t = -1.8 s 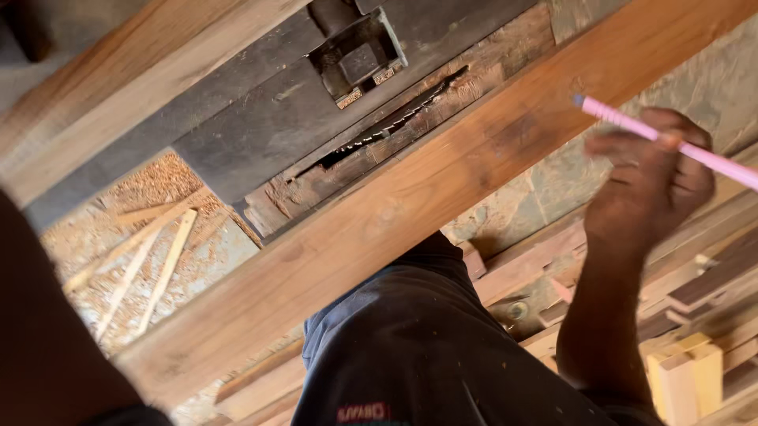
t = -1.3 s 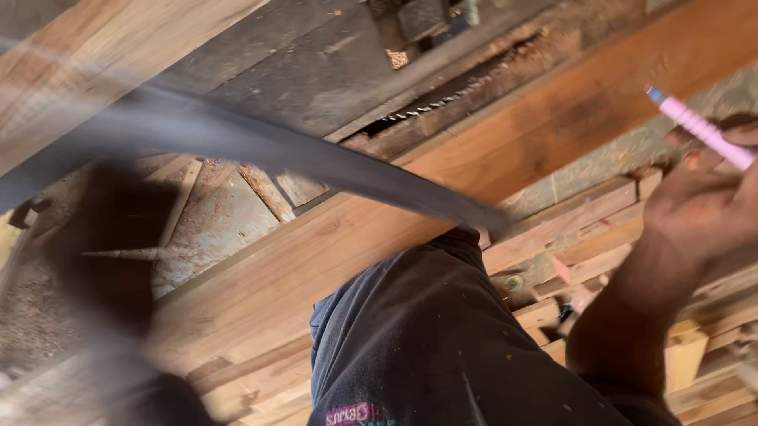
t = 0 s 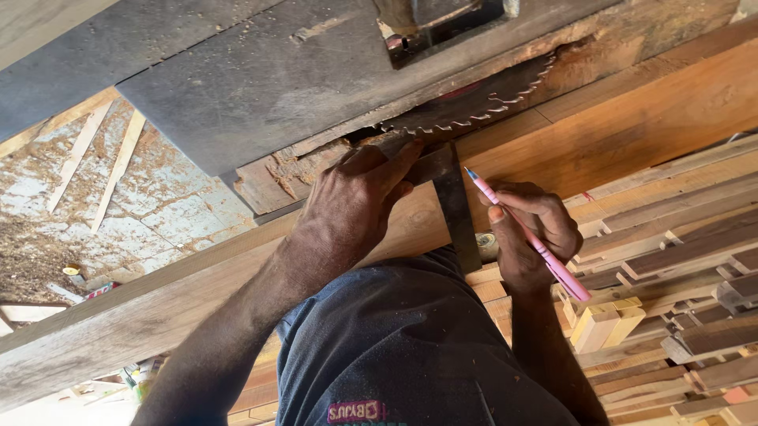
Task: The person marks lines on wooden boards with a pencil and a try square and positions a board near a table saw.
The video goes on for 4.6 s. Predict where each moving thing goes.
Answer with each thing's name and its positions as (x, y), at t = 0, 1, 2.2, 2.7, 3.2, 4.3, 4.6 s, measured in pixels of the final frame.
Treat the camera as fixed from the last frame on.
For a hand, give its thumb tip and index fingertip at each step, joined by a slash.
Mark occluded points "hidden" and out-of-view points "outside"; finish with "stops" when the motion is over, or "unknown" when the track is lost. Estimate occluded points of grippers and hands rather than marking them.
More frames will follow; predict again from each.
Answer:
pink pen: (527, 233) (523, 242) (681, 155) (680, 128) (620, 208) (621, 202) (625, 250)
metal try square: (448, 189) (450, 191) (523, 158) (530, 166) (543, 169) (551, 174) (549, 184)
long reddish wooden board: (415, 215) (415, 215) (477, 191) (473, 205) stops
left hand: (409, 189)/(415, 144) (407, 180)/(419, 133) (472, 155)/(489, 120) (487, 166)/(510, 143) (504, 171)/(528, 142) (506, 171)/(533, 139) (507, 170)/(534, 140)
right hand: (496, 209)/(507, 197) (498, 202)/(497, 197) (688, 138)/(671, 117) (668, 131)/(667, 102) (605, 198)/(612, 184) (599, 180)/(601, 178) (597, 219)/(592, 217)

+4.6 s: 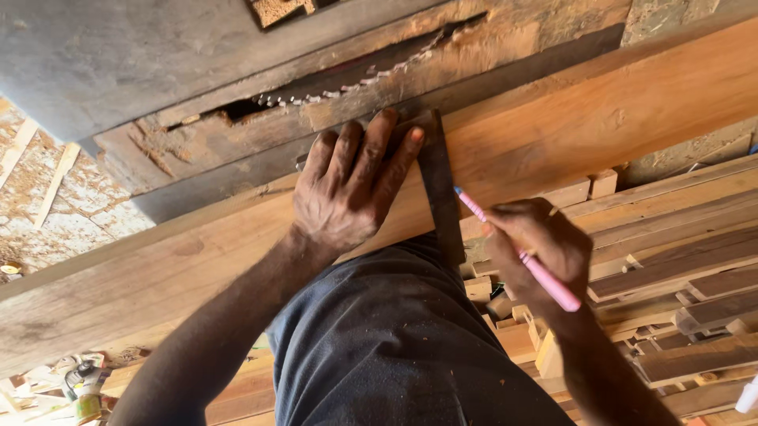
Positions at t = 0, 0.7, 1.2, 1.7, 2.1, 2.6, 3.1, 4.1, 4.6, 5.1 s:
pink pen: (518, 248) outside outside outside outside outside outside outside outside outside
metal try square: (436, 172) (591, 124) outside outside outside outside outside outside outside outside
left hand: (396, 156)/(414, 121) (535, 99)/(594, 64) outside outside outside outside outside outside outside outside
right hand: (491, 214)/(486, 213) outside outside outside outside outside outside outside outside outside

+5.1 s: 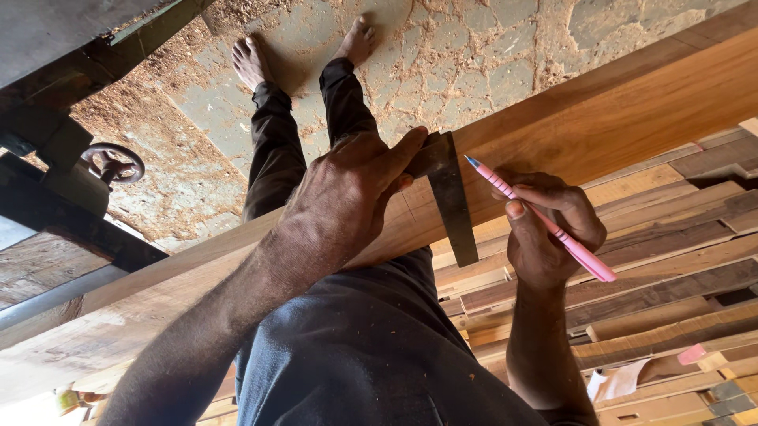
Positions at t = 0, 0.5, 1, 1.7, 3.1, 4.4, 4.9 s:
pink pen: (539, 219) (536, 263) (588, 237) outside outside outside outside
metal try square: (445, 181) (448, 186) (451, 199) (700, 98) (708, 67) (721, 60) (720, 69)
left hand: (403, 177)/(423, 129) (405, 173)/(418, 131) (405, 179)/(419, 130) (699, 41)/(728, 6) (663, 68)/(696, 2) (674, 58)/(699, 0) (680, 48)/outside
right hand: (517, 203)/(525, 195) (505, 224)/(511, 225) (561, 211)/(562, 200) outside outside outside (723, 184)/(723, 172)

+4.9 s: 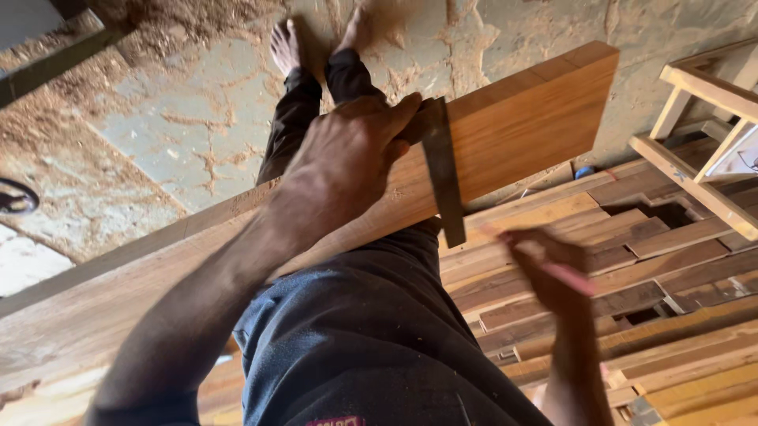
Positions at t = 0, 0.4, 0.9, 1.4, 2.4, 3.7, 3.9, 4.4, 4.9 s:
pink pen: (545, 260) (649, 141) (637, 144) (593, 238) (670, 126) (639, 165) (722, 143) (609, 275) (496, 229)
metal try square: (438, 156) (532, 121) (542, 110) (539, 113) (573, 96) (572, 105) (571, 115) (452, 230) (432, 199)
left hand: (404, 138)/(417, 100) (499, 94)/(520, 56) (505, 107)/(523, 54) (502, 102)/(516, 54) (535, 91)/(554, 40) (537, 86)/(554, 34) (545, 87)/(560, 46) (421, 248)/(445, 233) (400, 202)/(421, 198)
right hand: (514, 237)/(514, 227) (633, 120)/(629, 108) (615, 128)/(615, 113) (561, 216)/(561, 204) (648, 108)/(644, 99) (615, 161)/(622, 150) (712, 108)/(715, 112) (575, 295)/(611, 262) (498, 249)/(498, 237)

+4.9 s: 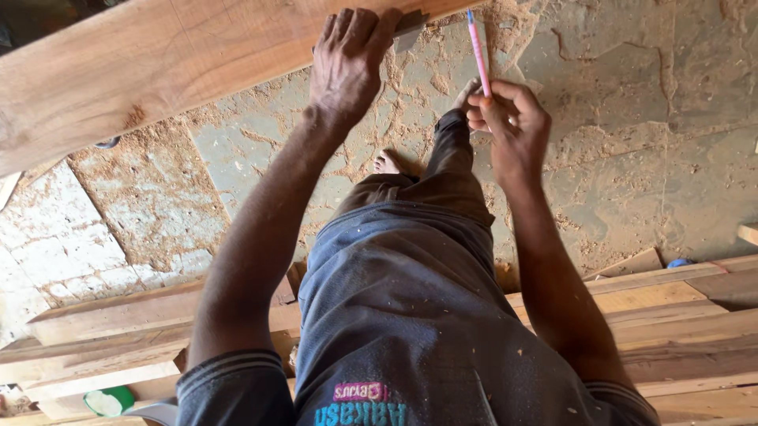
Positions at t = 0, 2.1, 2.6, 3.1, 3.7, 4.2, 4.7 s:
pink pen: (480, 57) hidden (448, 89) (578, 70) (558, 54) (513, 58) (628, 39)
metal try square: (407, 27) hidden hidden (481, 20) (479, 29) (485, 27) (494, 25)
right hand: (486, 93)/(487, 81) (475, 97)/(469, 88) (464, 97)/(467, 91) (570, 84)/(569, 73) (559, 75)/(555, 62) (525, 74)/(523, 64) (639, 43)/(647, 22)

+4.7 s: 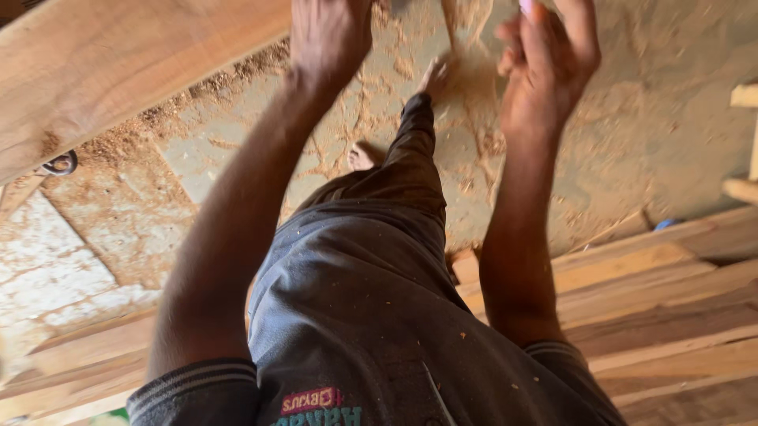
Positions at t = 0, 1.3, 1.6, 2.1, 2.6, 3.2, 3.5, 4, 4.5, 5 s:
pink pen: (526, 6) outside outside outside outside outside outside outside outside outside
metal try square: (397, 6) (15, 419) outside outside outside outside outside outside outside outside
left hand: outside (31, 387)/(35, 372) outside outside outside outside outside outside outside outside
right hand: (536, 8)/outside outside outside outside outside outside outside outside outside outside

